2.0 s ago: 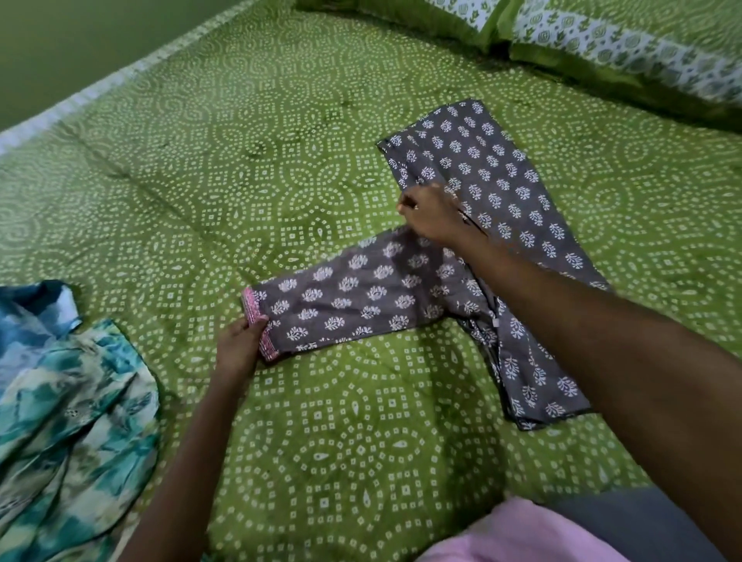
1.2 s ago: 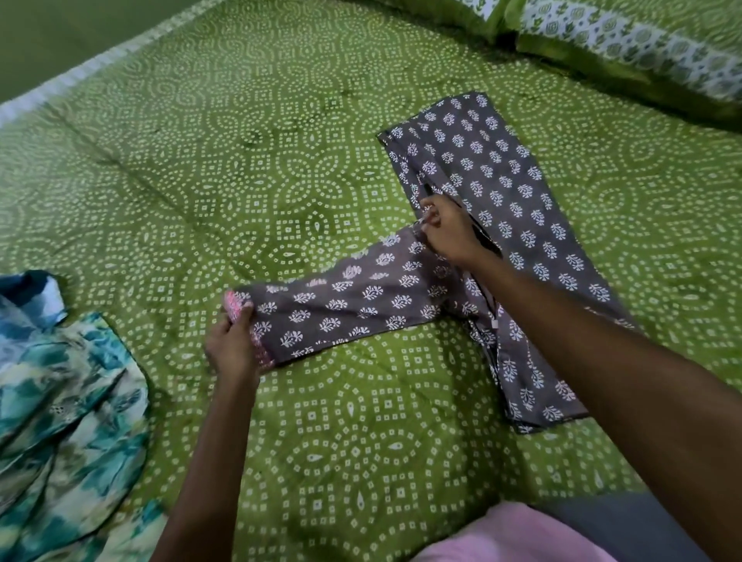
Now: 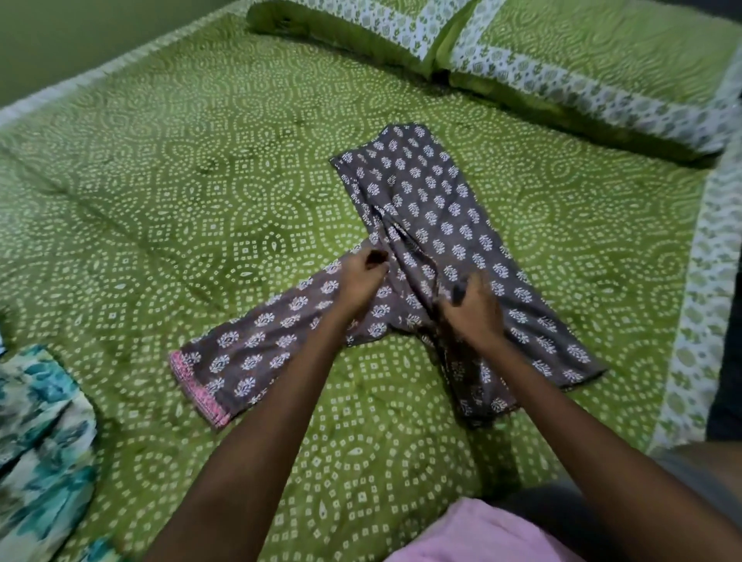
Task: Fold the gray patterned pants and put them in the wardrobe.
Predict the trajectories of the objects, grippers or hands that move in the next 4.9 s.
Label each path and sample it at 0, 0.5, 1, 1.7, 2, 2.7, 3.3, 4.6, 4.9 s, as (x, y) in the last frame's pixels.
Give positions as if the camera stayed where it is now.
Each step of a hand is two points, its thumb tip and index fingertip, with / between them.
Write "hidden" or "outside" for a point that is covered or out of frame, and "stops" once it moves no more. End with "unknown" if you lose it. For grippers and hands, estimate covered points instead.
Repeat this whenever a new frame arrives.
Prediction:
gray patterned pants: (435, 267) (433, 264) (430, 260) (437, 258) (444, 264) (463, 279) (439, 266) stops
left hand: (384, 267)/(386, 259) (383, 169)/(387, 175) (352, 159)/(363, 164) (503, 379)/(485, 347) (505, 425)/(496, 395) (483, 354)/(468, 336) (504, 373)/(439, 322) (447, 265)/(403, 226) (431, 249)/(391, 219)
right hand: (442, 297)/(459, 289) (428, 300)/(431, 292) (418, 366)/(417, 314) (547, 367)/(528, 342) (576, 371)/(565, 357) (561, 331)/(548, 318) (518, 277)/(538, 260) (442, 228)/(448, 202) (442, 210)/(450, 185)

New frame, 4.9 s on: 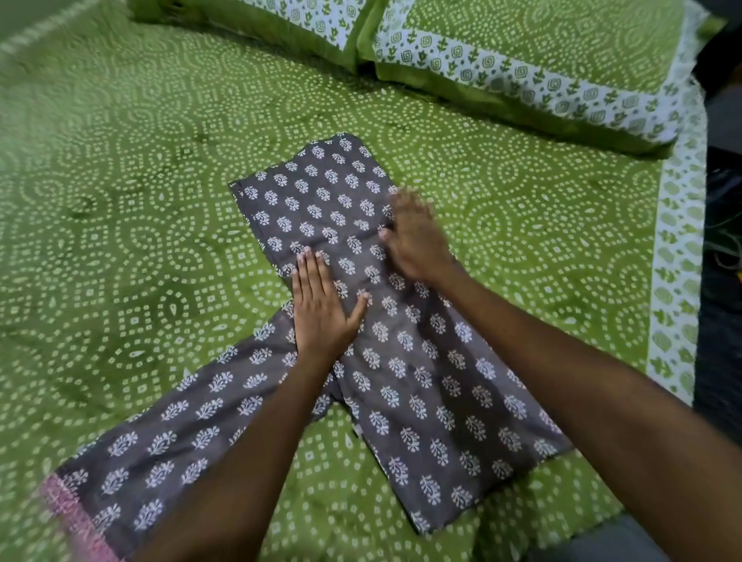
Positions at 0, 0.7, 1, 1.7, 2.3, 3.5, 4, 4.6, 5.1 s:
gray patterned pants: (383, 307) (379, 298) (374, 298) (383, 300) (388, 310) (379, 339) (378, 325) (387, 311) (384, 316)
left hand: (366, 291)/(316, 257) (373, 291)/(328, 254) (369, 292)/(326, 254) (363, 288)/(323, 258) (399, 486)/(367, 432) (133, 472)/(101, 459) (371, 424)/(321, 359) (356, 401)/(357, 378) (340, 399)/(333, 397)
right hand: (376, 239)/(384, 206) (326, 216)/(316, 190) (331, 168)/(350, 146) (458, 349)/(496, 320) (494, 391)/(528, 355) (154, 512)/(164, 464) (440, 336)/(437, 326) (510, 290)/(510, 300) (501, 318)/(519, 302)

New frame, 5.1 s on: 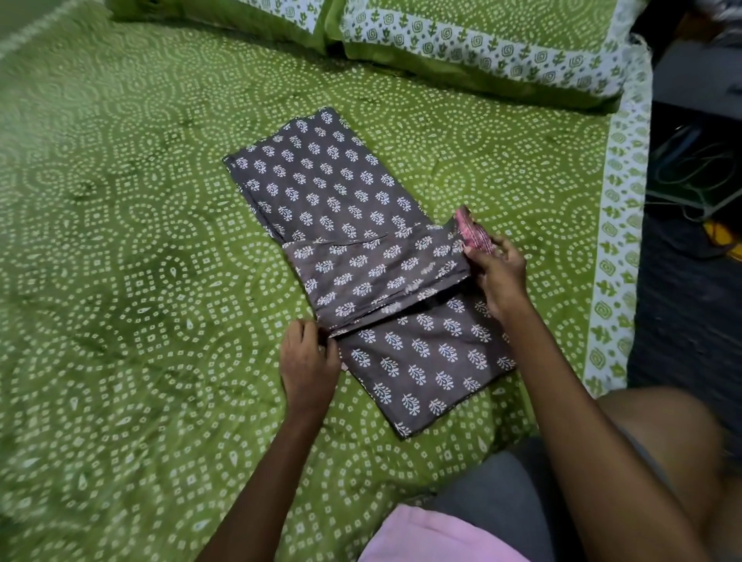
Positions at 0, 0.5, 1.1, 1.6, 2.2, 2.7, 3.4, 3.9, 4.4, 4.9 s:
left hand: (327, 337)/(321, 337) (337, 333)/(330, 318) (339, 342)/(330, 342) (301, 246)/(285, 249) (295, 255)/(291, 264) (364, 301)/(352, 276) (385, 305)/(339, 262) (387, 276)/(353, 248) (455, 295)/(439, 259) (397, 432)/(412, 377)
right hand: (466, 259)/(482, 245) (464, 266)/(479, 270) (488, 275)/(497, 266) (468, 249)/(474, 257) (464, 226)/(467, 231) (370, 290)/(374, 256) (461, 247)/(470, 256) (414, 279)/(423, 240) (483, 347)/(472, 298) (519, 343)/(489, 327)

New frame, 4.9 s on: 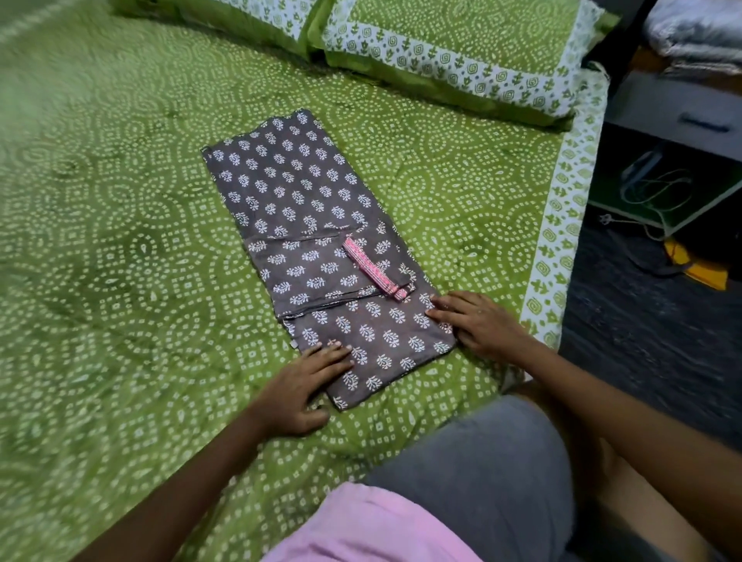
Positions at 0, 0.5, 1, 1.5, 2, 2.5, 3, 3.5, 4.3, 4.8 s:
gray patterned pants: (322, 249) (303, 215) (306, 224) (303, 260) (303, 263) (296, 215) (295, 260) (295, 269) stops
left hand: (334, 404)/(354, 357) (281, 281)/(284, 288) (296, 298)/(286, 294) (269, 317)/(249, 321) (249, 341)/(280, 323) (235, 250)/(253, 264) (230, 305)/(219, 322) (229, 307)/(210, 317) (258, 311)/(262, 273) (234, 330)/(252, 280)
right hand: (454, 331)/(431, 317) (396, 231)/(397, 238) (390, 277)/(400, 267) (367, 300)/(374, 312) (392, 335)/(367, 305) (369, 238)/(367, 255) (361, 293)/(361, 307) (374, 292)/(380, 298) (326, 290)/(344, 259) (381, 311)/(377, 274)

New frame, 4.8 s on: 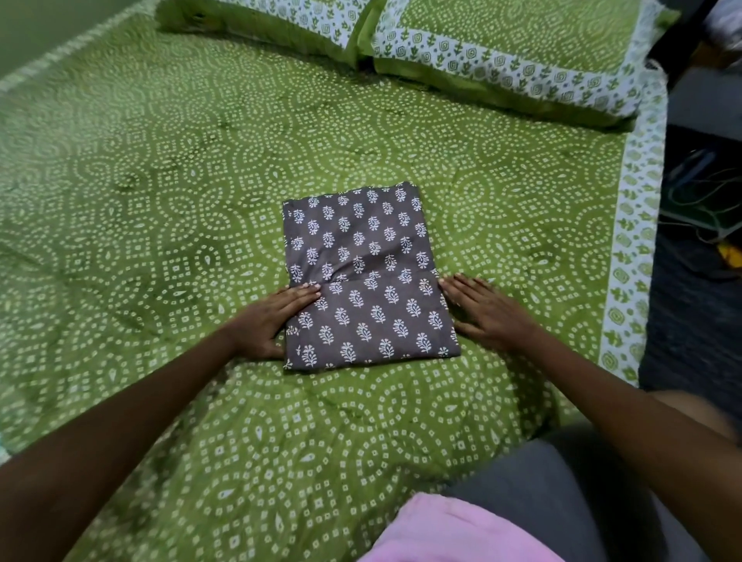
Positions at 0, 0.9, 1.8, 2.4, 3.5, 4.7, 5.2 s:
gray patterned pants: (364, 278) (369, 281) (371, 275) (373, 276) (374, 280) (399, 311) (604, 282)
left hand: (303, 341)/(318, 289) (326, 293)/(314, 290) (274, 260)/(273, 266) (305, 226)/(310, 253) (357, 254)/(350, 232) (355, 291)/(348, 276) (542, 243)/(544, 227)
right hand: (452, 321)/(444, 282) (423, 295)/(427, 286) (468, 256)/(467, 254) (446, 255)/(445, 261) (406, 248)/(426, 228) (446, 290)/(453, 290) (675, 289)/(687, 276)

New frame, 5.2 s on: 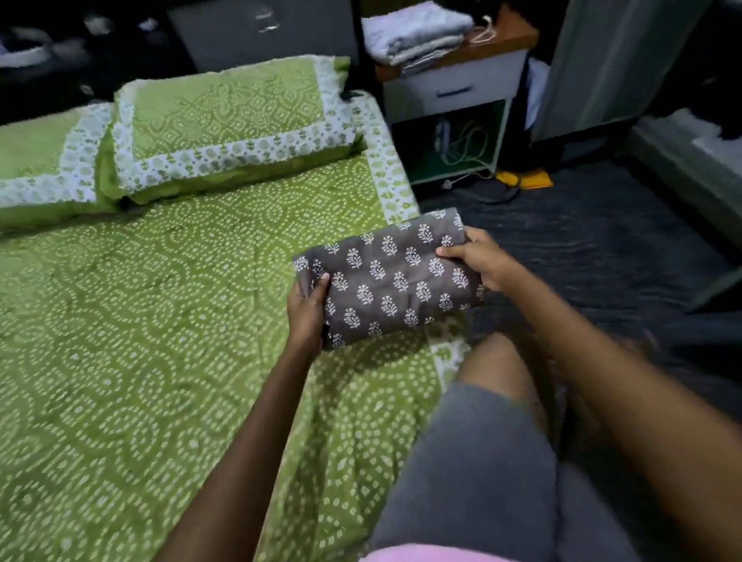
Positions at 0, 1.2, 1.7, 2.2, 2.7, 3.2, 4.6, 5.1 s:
gray patterned pants: (388, 279) outside outside outside outside outside outside outside
left hand: (322, 283)/(318, 268) outside outside outside outside outside outside outside
right hand: (429, 259)/(428, 246) outside outside outside outside outside outside outside

